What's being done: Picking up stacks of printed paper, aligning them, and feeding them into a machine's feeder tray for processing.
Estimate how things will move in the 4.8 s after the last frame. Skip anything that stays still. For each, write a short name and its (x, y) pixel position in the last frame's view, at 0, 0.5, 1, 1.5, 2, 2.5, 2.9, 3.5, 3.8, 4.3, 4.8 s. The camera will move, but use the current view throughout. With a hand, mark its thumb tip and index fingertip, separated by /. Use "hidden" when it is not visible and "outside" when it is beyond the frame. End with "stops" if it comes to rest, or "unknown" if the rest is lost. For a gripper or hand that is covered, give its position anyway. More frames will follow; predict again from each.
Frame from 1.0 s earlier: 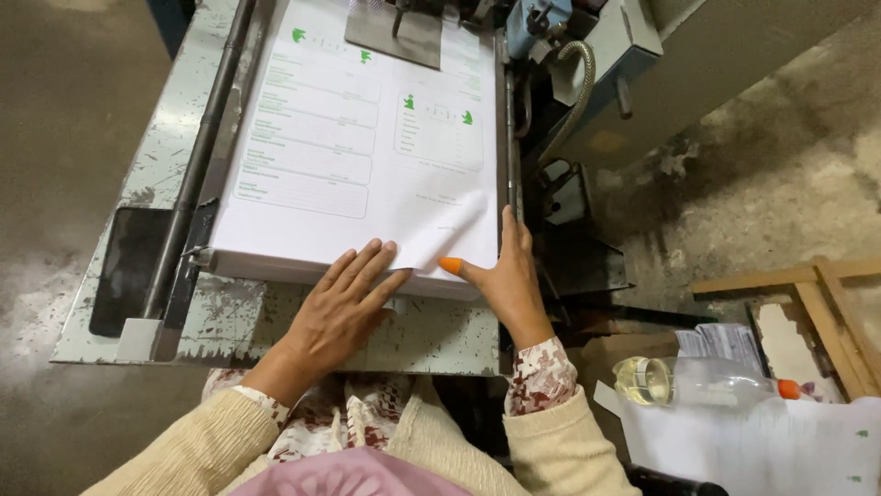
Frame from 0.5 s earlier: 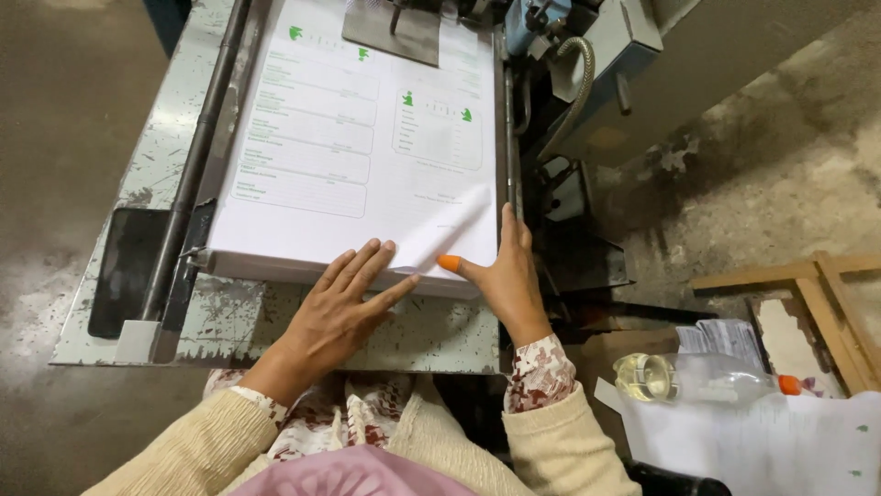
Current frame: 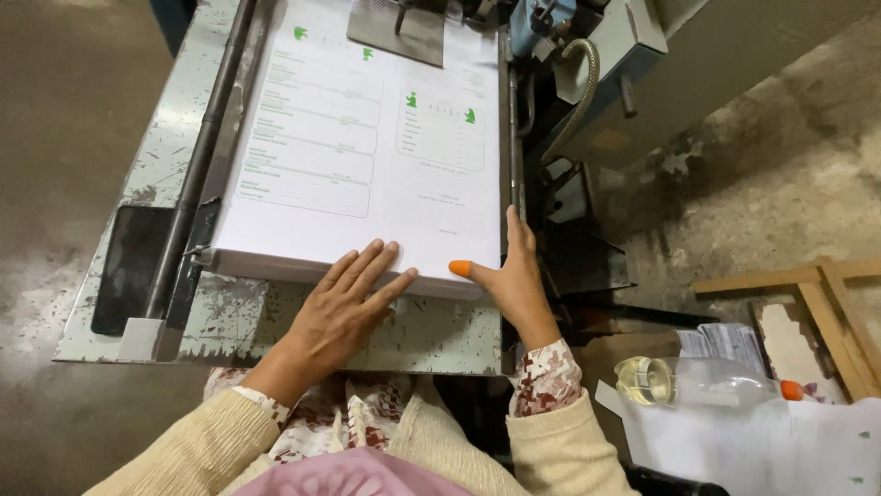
clear plastic bottle with orange cap: (705, 383) (705, 383) (705, 383) (705, 383) (705, 383) (705, 383) (705, 383) (705, 383) (705, 383) (700, 383) outside
left hand: (390, 309)/(417, 270) (395, 308)/(418, 268) (394, 314)/(419, 276) (391, 312)/(418, 274) (396, 313)/(419, 273) (396, 317)/(423, 277) (397, 312)/(420, 271) (400, 316)/(423, 274) (395, 327)/(428, 273) (360, 305)/(434, 268) (366, 320)/(435, 287)
right hand: (446, 264)/(517, 208) (450, 260)/(516, 210) (445, 259)/(515, 208) (450, 262)/(518, 208) (448, 257)/(515, 210) (449, 263)/(518, 211) (454, 265)/(518, 214) (451, 263)/(519, 212) (526, 269)/(577, 225) (761, 366)/(783, 373) outside

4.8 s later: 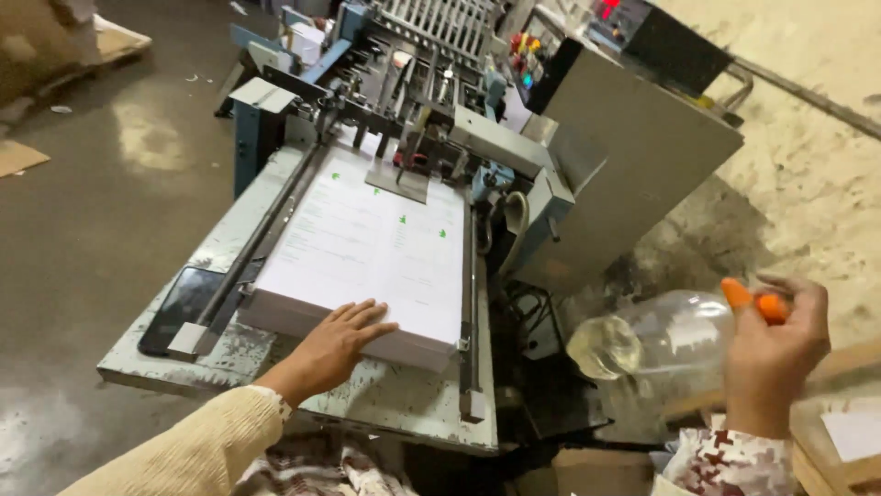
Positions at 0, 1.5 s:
clear plastic bottle with orange cap: (674, 335) (316, 109)
left hand: (341, 347)/(397, 323) outside
right hand: (731, 283)/(765, 278) (325, 80)/(390, 1)

